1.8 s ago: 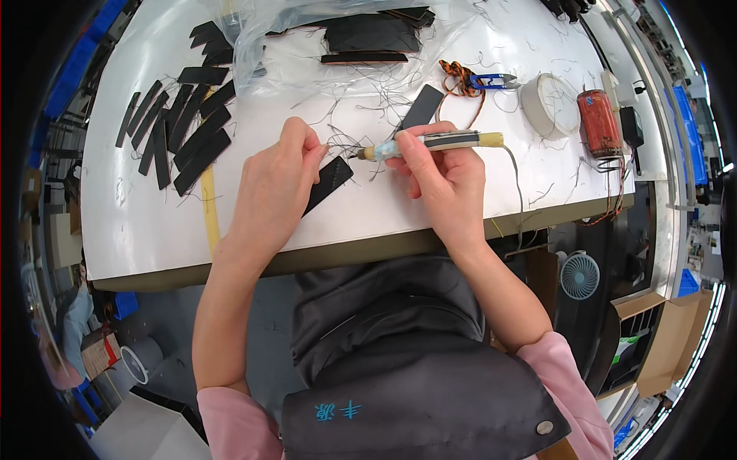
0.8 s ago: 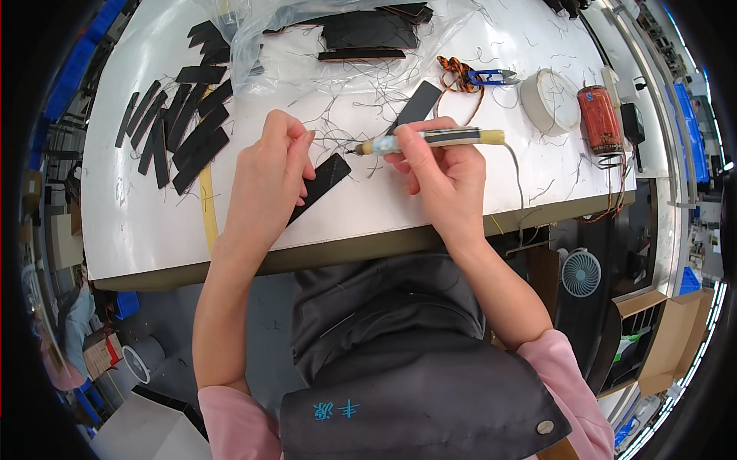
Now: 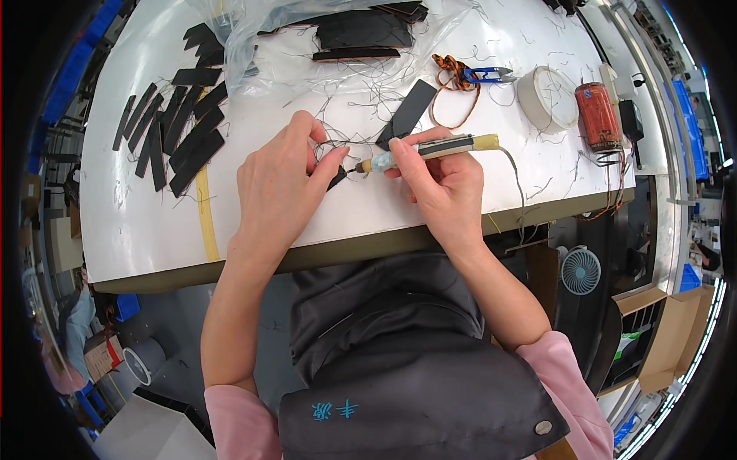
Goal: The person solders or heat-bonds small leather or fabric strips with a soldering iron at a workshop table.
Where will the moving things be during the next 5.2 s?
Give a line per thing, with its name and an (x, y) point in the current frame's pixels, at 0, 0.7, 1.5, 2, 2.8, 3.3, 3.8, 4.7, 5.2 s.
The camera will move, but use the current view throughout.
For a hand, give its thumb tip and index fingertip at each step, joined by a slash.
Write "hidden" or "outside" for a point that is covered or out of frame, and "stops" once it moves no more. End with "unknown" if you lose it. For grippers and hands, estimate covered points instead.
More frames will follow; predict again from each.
soldering iron with taped handle: (426, 151) (472, 144) (472, 138) (428, 147) (417, 143) (438, 143) (437, 142) (425, 144) (414, 153)
black leather strip: (319, 193) (249, 176) (218, 159) stops
black leather strip: (407, 115) (384, 119) (335, 208) (320, 195) stops
left hand: (341, 152)/(314, 148) (249, 191)/(254, 160) (352, 245)/(351, 208) (312, 230)/(322, 204) (319, 236)/(334, 212) (311, 236)/(328, 212) (311, 236)/(328, 212) (308, 239)/(323, 219) (307, 240)/(323, 220)
right hand: (394, 147)/(394, 156) (476, 128)/(455, 134) (471, 119)/(449, 127) (410, 135)/(401, 143) (389, 141)/(387, 148) (411, 132)/(410, 142) (409, 134)/(410, 145) (392, 138)/(395, 145) (381, 153)/(386, 155)

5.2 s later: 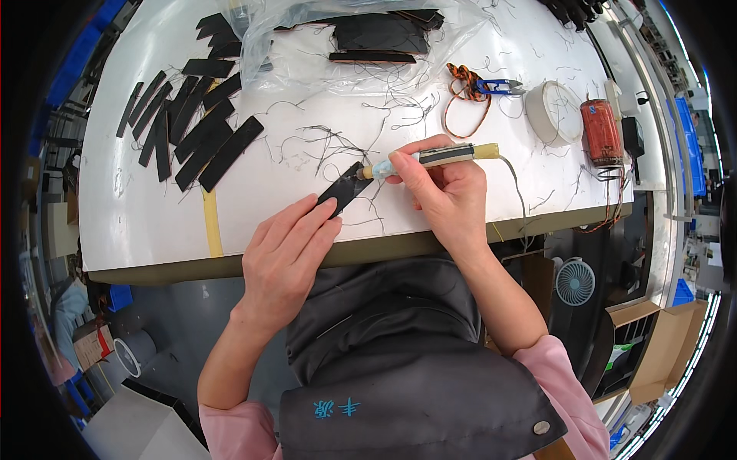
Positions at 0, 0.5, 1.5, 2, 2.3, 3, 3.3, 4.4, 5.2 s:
soldering iron with taped handle: (426, 160) (454, 148) (474, 150) (439, 164) (439, 164) (432, 163) (456, 158) (450, 157) (421, 136)
left hand: (315, 239)/(332, 220) (316, 227)/(323, 202) (352, 207)/(348, 189) (335, 172)/(331, 173) (333, 173)/(330, 173) (332, 174)/(329, 175) (342, 163)/(337, 164) (336, 164)/(332, 164) (333, 188)/(325, 157)
right hand: (394, 158)/(397, 160) (441, 133)/(429, 142) (465, 132)/(452, 144) (412, 158)/(408, 166) (406, 162)/(405, 167) (403, 162)/(404, 170) (433, 145)/(434, 155) (422, 148)/(423, 158) (402, 123)/(393, 143)

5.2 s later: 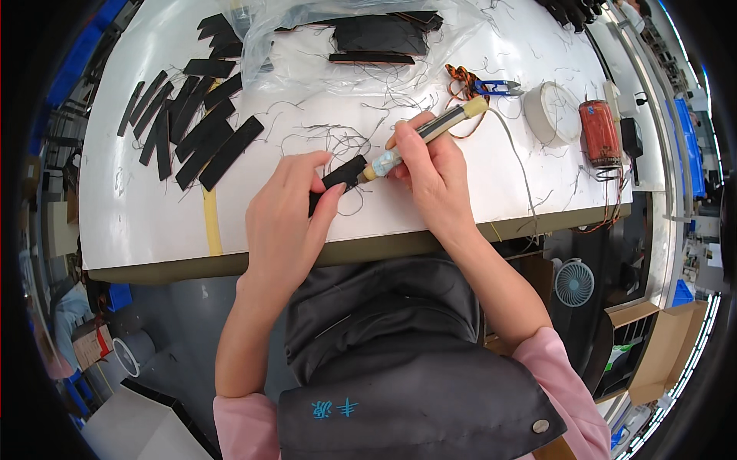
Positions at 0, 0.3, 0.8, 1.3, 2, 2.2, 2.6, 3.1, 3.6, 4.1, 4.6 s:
soldering iron with taped handle: (420, 138) (435, 135) (472, 147) (440, 136) (425, 134) (425, 135) (416, 136) (450, 134) (467, 133) (439, 134) (437, 134)
left hand: (333, 188)/(325, 158) (342, 196)/(322, 179) (340, 193)/(340, 173) (338, 161)/(339, 155) (334, 160)/(328, 159) (331, 158)/(325, 157) (330, 158)/(321, 159) (325, 162)/(326, 141) (365, 156)/(361, 145) (353, 139)/(339, 144) (351, 139)/(339, 142)
right hand: (401, 125)/(393, 144) (419, 119)/(407, 140) (480, 127)/(457, 141) (432, 117)/(415, 136) (410, 119)/(397, 142) (402, 123)/(394, 138) (387, 132)/(386, 144) (440, 115)/(424, 126) (458, 114)/(446, 124) (414, 126)/(410, 136) (408, 128)/(407, 137)

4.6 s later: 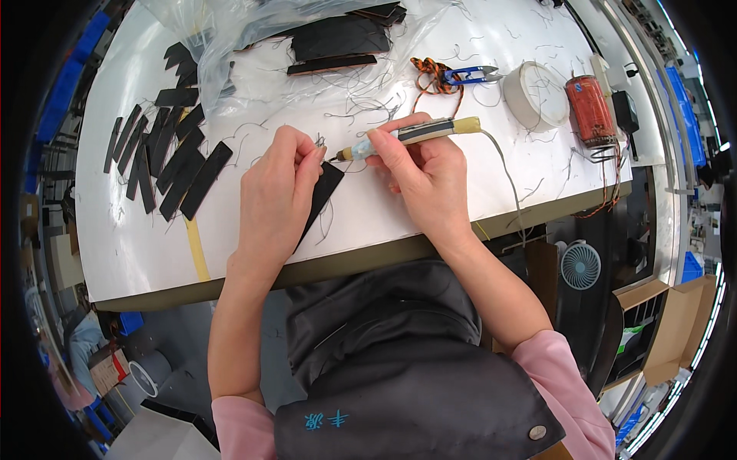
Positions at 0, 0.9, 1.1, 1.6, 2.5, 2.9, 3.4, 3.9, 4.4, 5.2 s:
soldering iron with taped handle: (405, 136) (347, 180) (411, 166) (427, 171) (451, 164) (396, 150) (386, 148) (367, 158) (367, 162) (373, 156)
black leather strip: (316, 200) (287, 211) (224, 203) (210, 181) (191, 146) stops
left hand: (318, 153)/(306, 157) (279, 231)/(276, 206) (227, 222)/(223, 203) (248, 122)/(252, 97) (274, 212)/(271, 176) (287, 196)/(278, 166) (278, 181)/(269, 178) (275, 175)/(263, 176) (270, 183)/(259, 183) (283, 202)/(270, 197)
right hand: (373, 134)/(375, 142) (354, 183)/(322, 173) (400, 178)/(385, 167) (396, 183)/(393, 161) (417, 164)/(401, 142) (379, 136)/(368, 147) (358, 138)/(354, 156) (329, 162)/(336, 163) (329, 165)/(336, 179) (336, 156)/(345, 165)

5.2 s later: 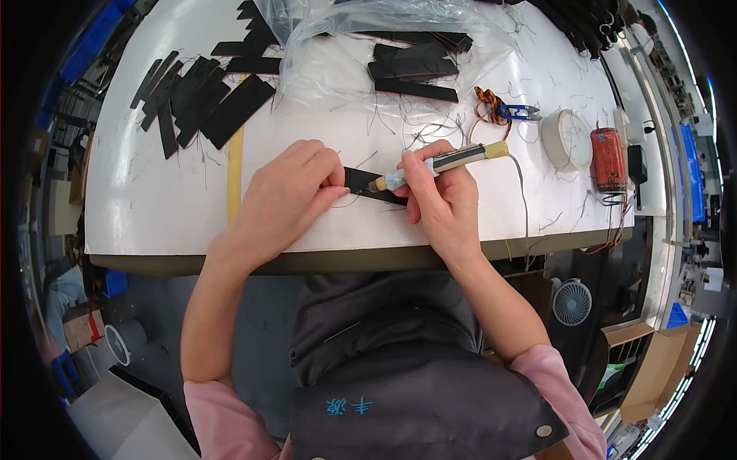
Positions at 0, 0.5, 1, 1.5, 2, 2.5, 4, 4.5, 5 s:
soldering iron with taped handle: (435, 166) (424, 170) (417, 161) (401, 155) (410, 149) (421, 144) (447, 152) (424, 157) (429, 158)
black leather strip: (373, 186) (369, 185) (357, 182) (357, 180) (356, 180) (355, 181) (363, 185) stops
left hand: (339, 191)/(328, 182) (336, 183)/(323, 177) (323, 167)/(315, 167) unknown
right hand: (404, 158)/(405, 168) (387, 170)/(392, 175) (381, 159)/(384, 163) (362, 157)/(369, 166) (376, 145)/(377, 155) (392, 134)/(388, 144) (434, 138)/(421, 145) (391, 152)/(390, 160) (396, 152)/(394, 162)

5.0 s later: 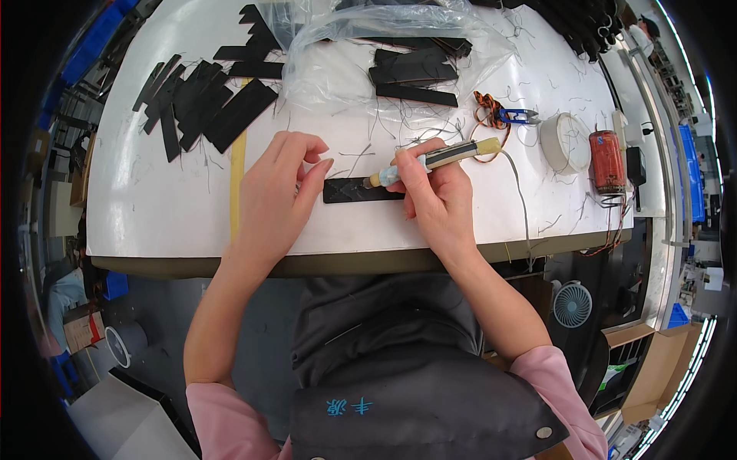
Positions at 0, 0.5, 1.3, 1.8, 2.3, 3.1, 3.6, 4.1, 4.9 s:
soldering iron with taped handle: (431, 162) (423, 169) (424, 169) (414, 158) (404, 166) (403, 161) (405, 161) (402, 161) (446, 115)
black leather strip: (365, 190) (365, 189) (365, 189) (362, 191) (365, 193) (364, 193) (362, 193) (363, 193) (245, 125)
left hand: (328, 172)/(319, 164) (331, 204)/(326, 198) (330, 210)/(332, 204) (303, 218)/(309, 196) (325, 250)/(340, 218) (305, 217)/(314, 179) (299, 215)/(301, 174) (292, 216)/(287, 176) (237, 141)/(229, 117)
right hand: (399, 156)/(397, 166) (387, 170)/(393, 178) (389, 170)/(394, 179) (385, 154)/(386, 164) (369, 168)/(374, 177) (368, 162)/(371, 168) (372, 159)/(373, 165) (366, 165)/(369, 169) (444, 119)/(433, 102)

